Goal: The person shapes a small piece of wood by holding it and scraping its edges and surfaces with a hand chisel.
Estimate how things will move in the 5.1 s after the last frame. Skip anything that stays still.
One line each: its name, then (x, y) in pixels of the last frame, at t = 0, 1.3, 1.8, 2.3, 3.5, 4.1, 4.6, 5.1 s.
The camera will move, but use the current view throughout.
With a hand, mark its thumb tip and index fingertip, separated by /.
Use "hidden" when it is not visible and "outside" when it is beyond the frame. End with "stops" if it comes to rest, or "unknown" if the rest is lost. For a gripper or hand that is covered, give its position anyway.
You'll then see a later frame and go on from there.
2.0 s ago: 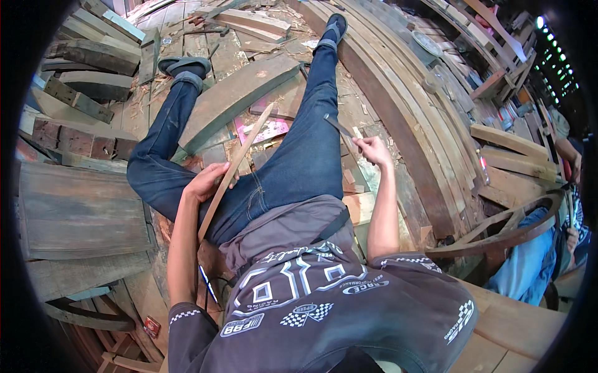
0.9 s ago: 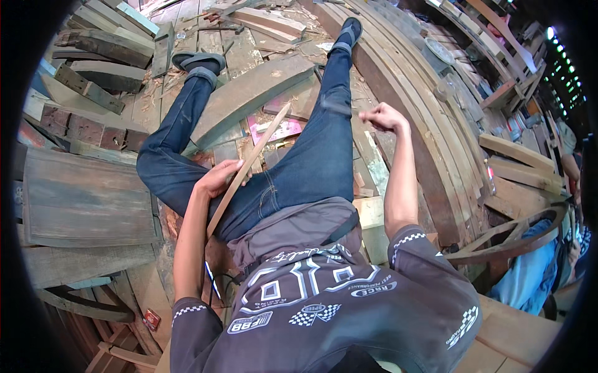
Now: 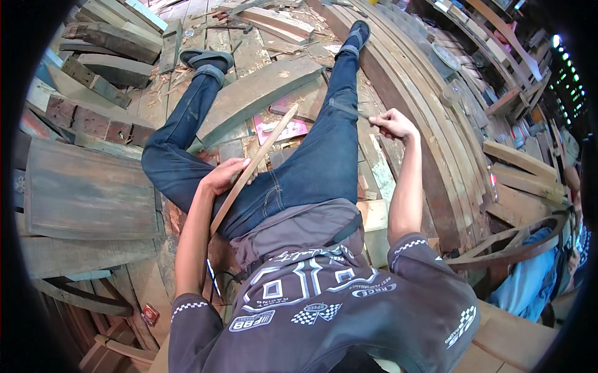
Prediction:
thin pointed wooden stick: (249, 169) (249, 170) (249, 170) (248, 170) (252, 158) (194, 248) stops
red-handled chisel: (368, 117) (381, 128) (387, 120) (382, 121) (351, 144) stops
left hand: (249, 157)/(254, 171) (249, 157)/(255, 172) (248, 158)/(254, 172) (249, 157)/(253, 172) (291, 106)/(291, 111) (299, 126)/(294, 138) (298, 120)/(292, 137) (299, 120)/(293, 137)
right hand: (373, 120)/(376, 128) (382, 136)/(379, 132) (389, 126)/(382, 123) (381, 127)/(373, 126) (350, 151)/(355, 147) stops

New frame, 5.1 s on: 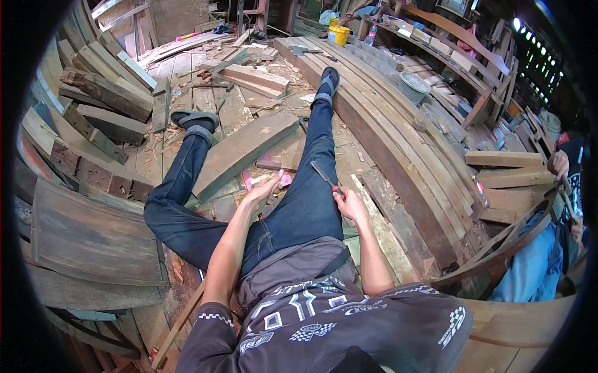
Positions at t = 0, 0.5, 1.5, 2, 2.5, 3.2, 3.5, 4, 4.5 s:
thin pointed wooden stick: (197, 297) (197, 298) (195, 297) (251, 224) stops
left hand: (282, 172)/(280, 188) (279, 178)/(281, 187) (280, 175)/(280, 186) (283, 179)/(283, 184) (282, 177)/(282, 180) (287, 183)/(283, 181) stops

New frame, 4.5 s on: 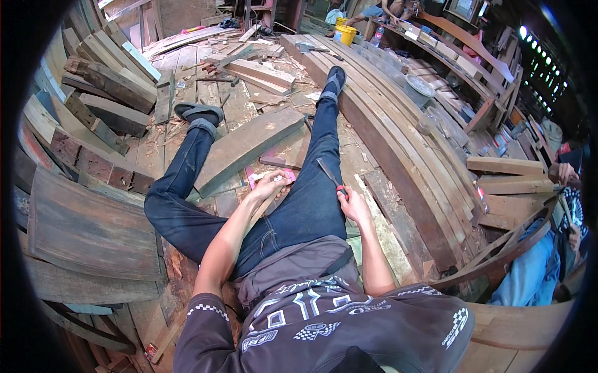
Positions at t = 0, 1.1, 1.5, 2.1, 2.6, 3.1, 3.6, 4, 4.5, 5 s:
left hand: (290, 181)/(289, 181) (291, 180)/(288, 180) (291, 179)/(287, 180) (291, 180)/(288, 180) (291, 180)/(289, 180) (291, 180)/(289, 181) (292, 180)/(288, 181) (293, 180)/(290, 181) (288, 176)/(289, 179) (284, 170)/(286, 177)

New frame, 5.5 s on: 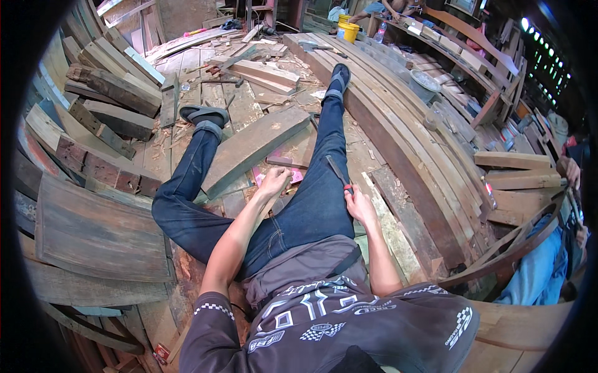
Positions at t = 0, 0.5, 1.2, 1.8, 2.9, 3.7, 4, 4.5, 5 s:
thin pointed wooden stick: (257, 221) (257, 222) (249, 237) (241, 225) (239, 206) (248, 204) stops
red-handled chisel: (347, 186) (347, 185) (348, 186) (347, 186) (300, 190) stops
left hand: (291, 170)/(293, 177) (291, 167)/(293, 177) (273, 177)/(281, 198) (273, 188)/(264, 190) (269, 153)/(275, 153) (289, 149)/(291, 140) (288, 151)/(287, 142) (287, 151)/(284, 144) (286, 154)/(289, 147)
right hand: (346, 192)/(353, 189) (347, 191)/(353, 189) (347, 192)/(353, 189) (348, 191)/(352, 187) (305, 205)/(303, 172) (300, 210)/(303, 177) (300, 209)/(304, 177) (298, 211)/(304, 175) (296, 214)/(298, 182)

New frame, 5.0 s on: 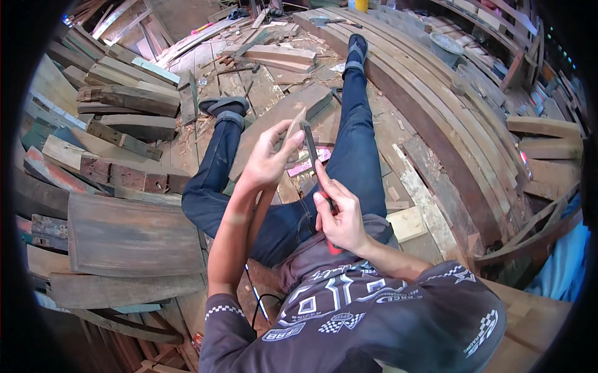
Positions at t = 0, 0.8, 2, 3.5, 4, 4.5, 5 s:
thin pointed wooden stick: (267, 196) (268, 197) (270, 206) (263, 203) (263, 204) (261, 205) (255, 204)
left hand: (303, 136)/(306, 128) (303, 134)/(305, 127) (309, 131)/(301, 131) (302, 127)/(293, 121) (301, 125)/(297, 126) (297, 120)/(292, 125) (291, 124)/(282, 120)

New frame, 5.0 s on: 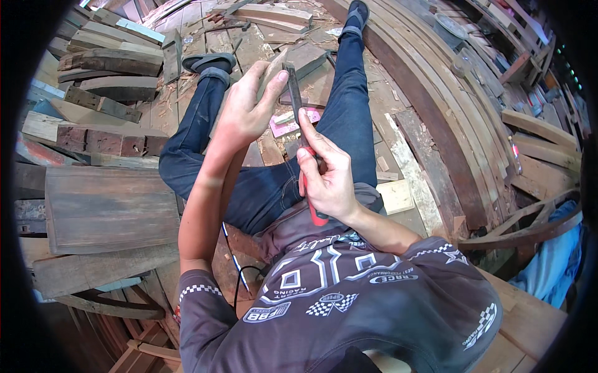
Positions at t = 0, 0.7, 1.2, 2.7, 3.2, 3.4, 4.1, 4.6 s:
left hand: (284, 76)/(273, 72) (283, 71)/(282, 82) (284, 73)/(282, 84) (282, 70)/(281, 82) (281, 64)/(280, 80) (280, 67)/(282, 81) (281, 63)/(284, 85) (278, 68)/(281, 85)

